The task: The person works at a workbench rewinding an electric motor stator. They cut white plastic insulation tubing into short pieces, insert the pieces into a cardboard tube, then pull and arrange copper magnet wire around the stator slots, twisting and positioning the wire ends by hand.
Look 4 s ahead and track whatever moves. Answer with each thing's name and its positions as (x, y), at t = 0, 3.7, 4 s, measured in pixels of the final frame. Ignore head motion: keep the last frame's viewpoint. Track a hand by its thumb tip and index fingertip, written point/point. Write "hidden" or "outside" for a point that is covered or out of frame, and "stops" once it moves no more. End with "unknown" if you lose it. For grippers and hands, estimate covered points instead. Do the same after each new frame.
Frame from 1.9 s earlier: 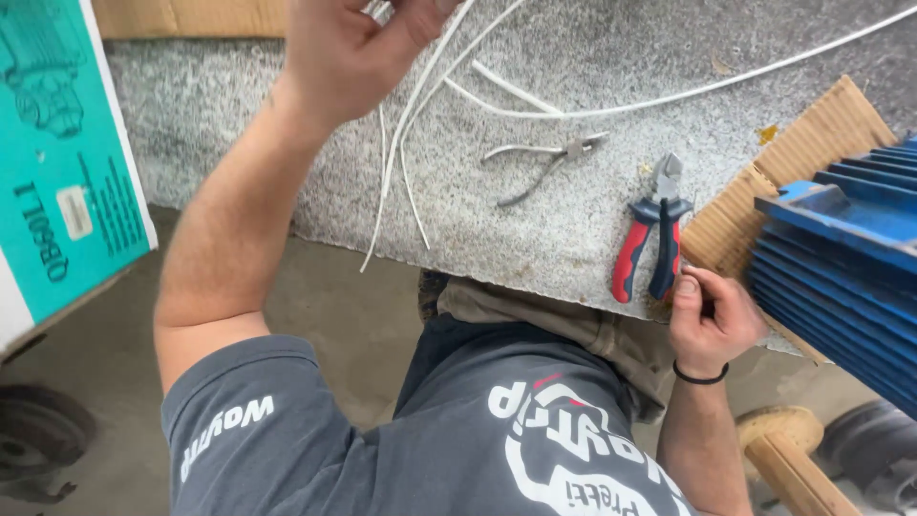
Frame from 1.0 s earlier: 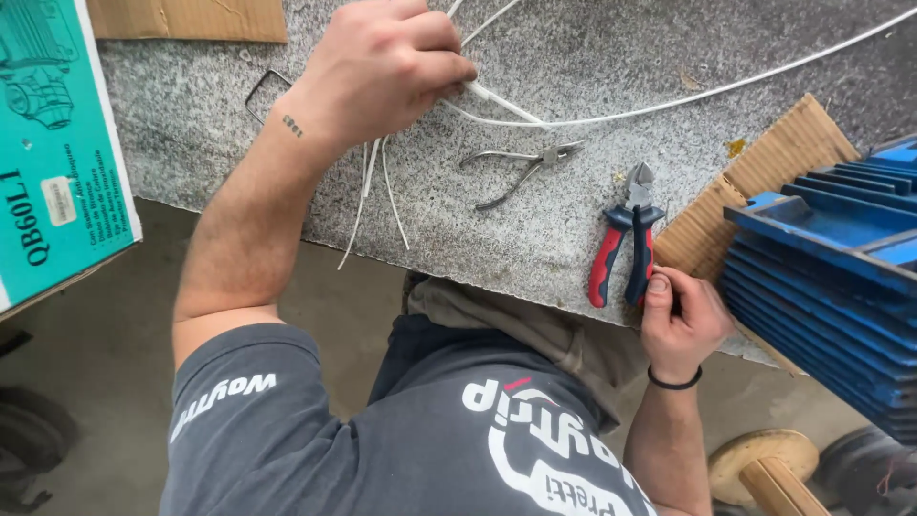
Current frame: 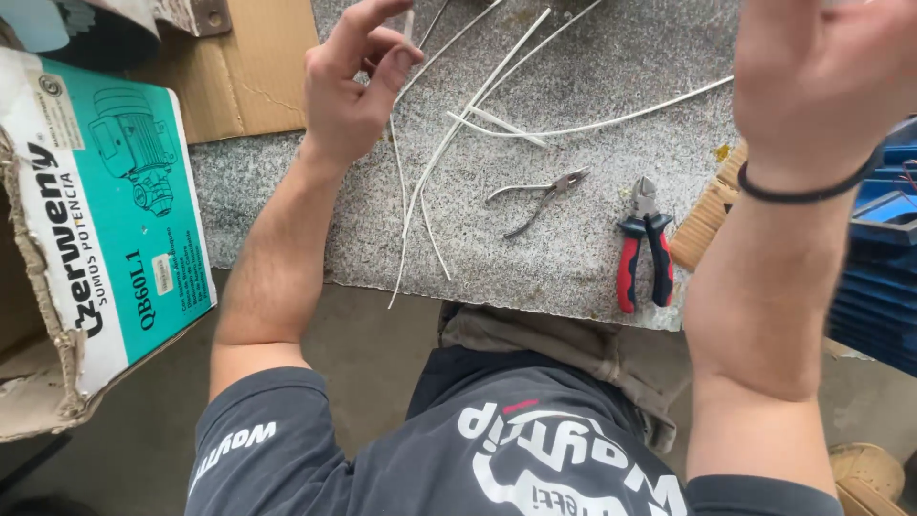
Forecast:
left hand: (409, 46)/(408, 6) (576, 128)/(592, 34) (583, 146)/(594, 52)

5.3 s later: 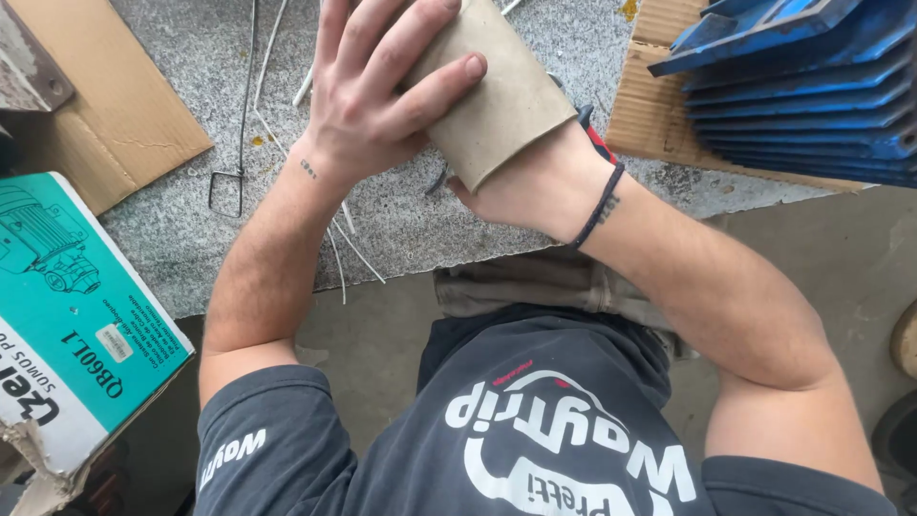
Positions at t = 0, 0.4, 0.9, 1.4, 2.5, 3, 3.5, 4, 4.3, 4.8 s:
cardboard tube: (484, 89) (499, 94) (491, 95) (479, 99) (444, 117) (420, 120) (450, 124) (477, 112) (465, 93) (450, 88)
left hand: (443, 96)/(480, 64) (443, 97)/(490, 79) (446, 104)/(491, 84) (431, 103)/(435, 52) (431, 112)/(372, 58) (406, 95)/(341, 45) (427, 119)/(381, 57) (410, 111)/(440, 77) (426, 115)/(456, 72) (425, 116)/(446, 71)
right hand: (451, 170)/(437, 118) (455, 189)/(445, 121) (459, 193)/(441, 114) (484, 235)/(478, 179) (539, 211)/(508, 159) (526, 209)/(487, 176) (525, 205)/(493, 167) (443, 133)/(436, 121) (447, 122)/(407, 67) (445, 116)/(416, 65)

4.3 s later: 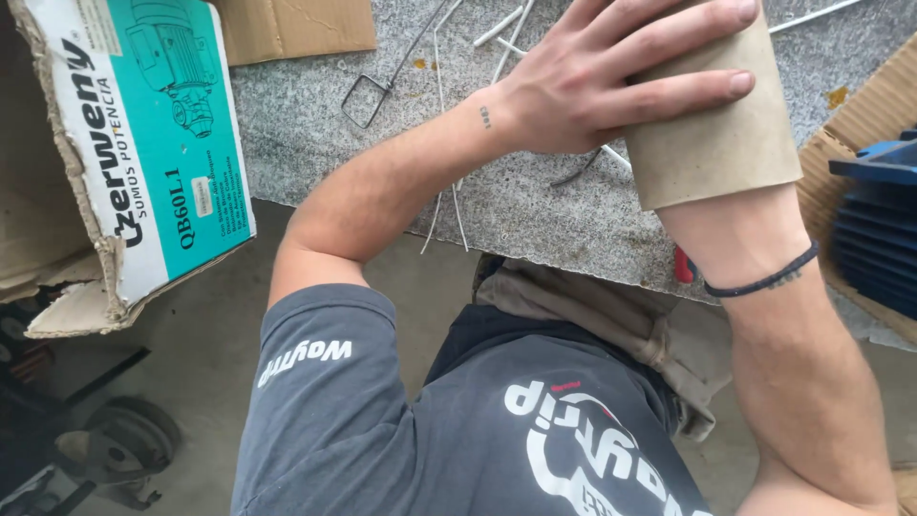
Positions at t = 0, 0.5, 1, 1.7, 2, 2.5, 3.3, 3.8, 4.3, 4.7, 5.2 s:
cardboard tube: (709, 107) (699, 95) (676, 126) (667, 122) (673, 131) (639, 118) (621, 139) (619, 144) (629, 147) (647, 147) (665, 152)
long thick white insulation sleeve: (625, 181) (625, 181) (625, 181) hidden hidden hidden (686, 243) (737, 399) (758, 233) (719, 228) (732, 213)
left hand: (638, 108)/(734, 84) (635, 109)/(728, 78) (628, 137)/(667, 45) (632, 134)/(666, 45) (623, 138)/(668, 58) (615, 119)/(631, 37) (607, 130)/(604, 38) (602, 147)/(597, 47) (598, 156)/(618, 56) (598, 159)/(636, 65) (614, 129)/(669, 132)
right hand: (649, 125)/(650, 53) (644, 117)/(652, 55) (745, 273)/(746, 219) (642, 204)/(635, 171) (621, 125)/(621, 101) (664, 246)/(670, 200) (717, 355)/(738, 344) (770, 446)/(832, 474) (748, 336)/(782, 348) (701, 262)/(731, 250) (633, 216)/(629, 207)

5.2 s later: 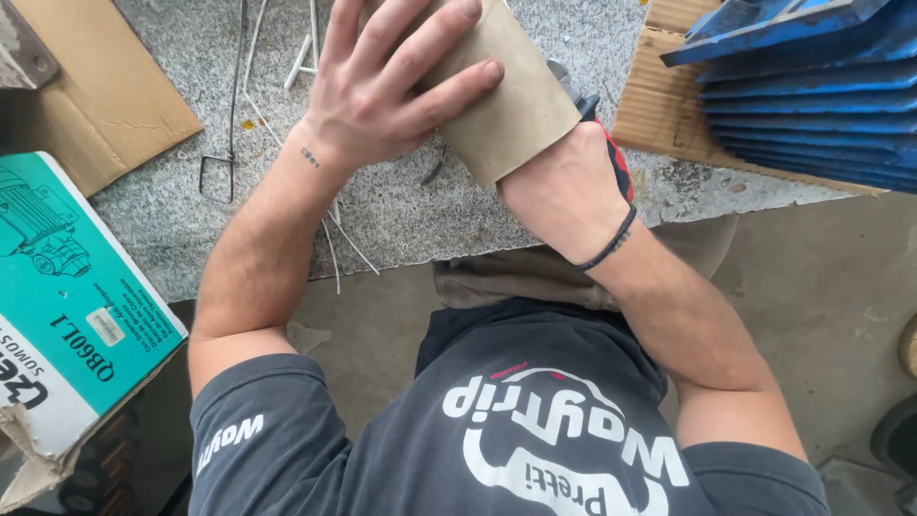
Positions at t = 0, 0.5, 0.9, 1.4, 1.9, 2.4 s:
cardboard tube: (494, 89) (499, 91) (434, 83) (409, 86) (418, 87) (417, 92)
long thick white insulation sleeve: (561, 125) (555, 104) (549, 85) stops
short cream insulation sleeve: hidden hidden (485, 124) (500, 194) (514, 212) (515, 191)
left hand: (443, 88)/(478, 71) (441, 95)/(492, 77) (430, 102)/(356, 24) (402, 75)/(303, 2) (417, 88)/(315, 13) (420, 88)/(321, 16)
right hand: (513, 160)/(506, 153) (500, 167)/(505, 155) (526, 183)/(516, 164) (545, 214)/(555, 217) (555, 216)/(576, 211) (557, 201)/(575, 191)

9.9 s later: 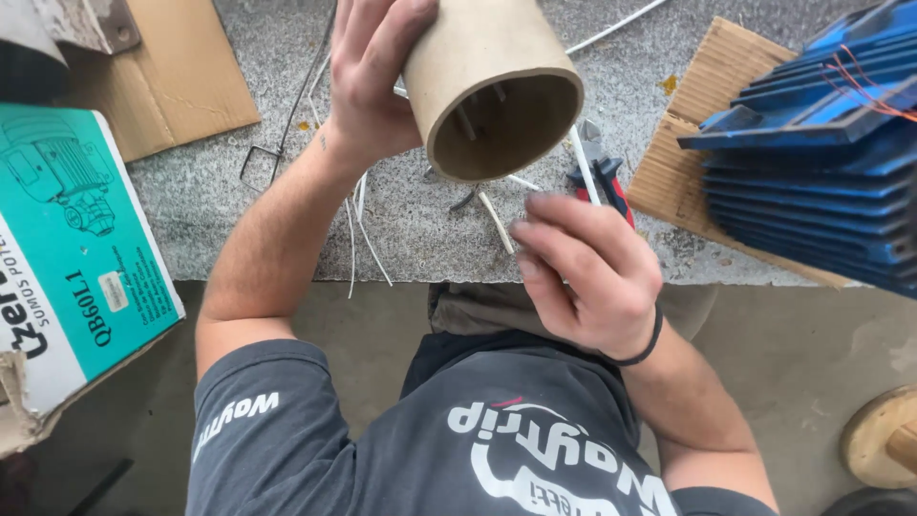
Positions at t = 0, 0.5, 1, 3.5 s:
cardboard tube: (487, 79) (507, 69) (500, 63) hidden
short white insulation sleeve: hidden (343, 63) (343, 63) (297, 51)
left hand: (482, 106)/(434, 3) (491, 95)/(471, 25) (473, 89)/(519, 71) (292, 75)/(279, 36)
right hand: (526, 239)/(522, 220) (491, 150)/(476, 123) (479, 123)/(467, 83) (553, 207)/(561, 178)

